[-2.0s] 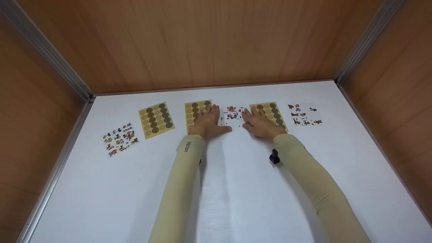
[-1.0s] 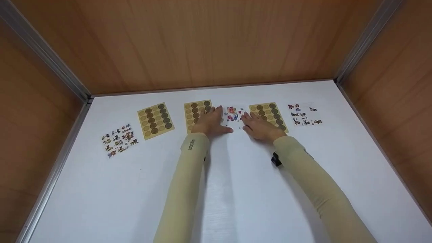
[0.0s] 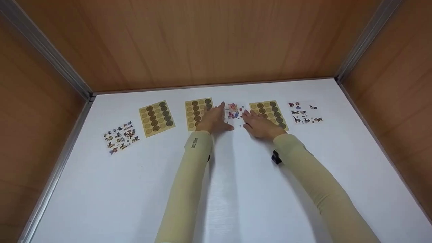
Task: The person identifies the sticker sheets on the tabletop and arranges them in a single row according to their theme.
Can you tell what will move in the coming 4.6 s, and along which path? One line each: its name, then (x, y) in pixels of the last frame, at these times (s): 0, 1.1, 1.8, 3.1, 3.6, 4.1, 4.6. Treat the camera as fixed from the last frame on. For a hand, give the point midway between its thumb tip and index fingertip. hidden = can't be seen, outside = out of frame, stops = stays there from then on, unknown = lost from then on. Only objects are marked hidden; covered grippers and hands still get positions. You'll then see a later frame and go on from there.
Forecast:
clear sticker sheet with colorful figures: (235, 113) (237, 113) (237, 112) (238, 113) (239, 111) (237, 123) (229, 135)
left hand: (225, 115) (230, 116) (228, 113) (226, 112) (229, 109) (223, 119) (212, 129)
right hand: (240, 120) (240, 119) (240, 119) (240, 120) (250, 105) (244, 121) (237, 133)

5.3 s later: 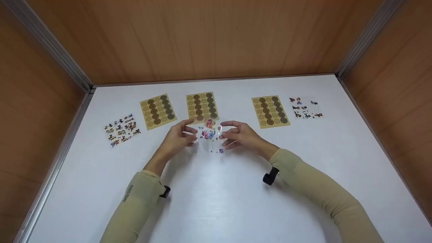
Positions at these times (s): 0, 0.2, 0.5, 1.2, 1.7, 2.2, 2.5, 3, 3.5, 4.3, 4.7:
clear sticker sheet with colorful figures: (211, 136) (201, 138) (187, 140) (170, 147) (164, 150) (163, 152) (162, 152) (161, 153) stops
left hand: (192, 128) (183, 132) (169, 134) (153, 142) (148, 145) (144, 148) (144, 148) (143, 149) (143, 150) (142, 150) (132, 142)
right hand: (218, 130) (209, 132) (193, 133) (182, 138) (177, 138) (176, 142) (173, 146) (168, 157) (168, 158) (167, 157) (163, 151)

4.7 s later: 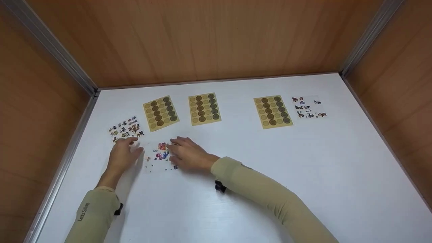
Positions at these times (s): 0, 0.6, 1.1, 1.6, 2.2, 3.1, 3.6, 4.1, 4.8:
left hand: (135, 144) (114, 135) (119, 133) (117, 139) (117, 141) (118, 142) (120, 141) (120, 138) (124, 134)
right hand: (165, 152) (143, 147) (140, 145) (136, 146) (133, 154) (134, 155) unknown

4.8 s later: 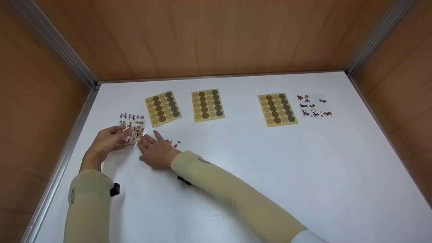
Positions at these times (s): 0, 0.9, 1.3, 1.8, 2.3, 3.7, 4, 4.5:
clear sticker sheet with dense cartoon rows: (132, 129) (125, 128) (141, 116) (193, 114) (223, 130) (212, 145) (209, 146) (204, 147)
left hand: (126, 129) (117, 133) (133, 122) (184, 119) (209, 130) (197, 142) (194, 142) (188, 142)
right hand: (136, 150) (136, 142) (160, 114) (206, 104) (232, 124) (224, 134) (218, 134) (213, 135)

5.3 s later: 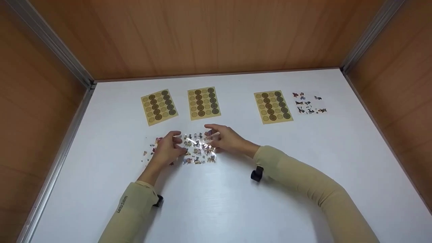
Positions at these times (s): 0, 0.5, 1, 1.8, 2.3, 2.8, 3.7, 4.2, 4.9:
left hand: (180, 142) (181, 143) (182, 144) (184, 145) (184, 146) (185, 145) (240, 116) (271, 117) (279, 117)
right hand: (204, 135) (205, 133) (204, 150) unknown

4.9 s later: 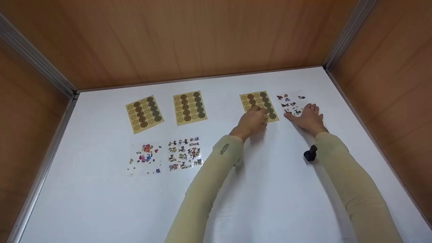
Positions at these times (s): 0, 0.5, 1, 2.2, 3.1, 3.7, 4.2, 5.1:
clear sticker sheet with sparse cartoons: (294, 104) (292, 112) (292, 118) (294, 121) stops
left hand: (264, 118) (271, 118) (274, 118) (283, 121) stops
right hand: (295, 110) (297, 117) (296, 123) (296, 124) (297, 125) (300, 121) (304, 114) (301, 117)

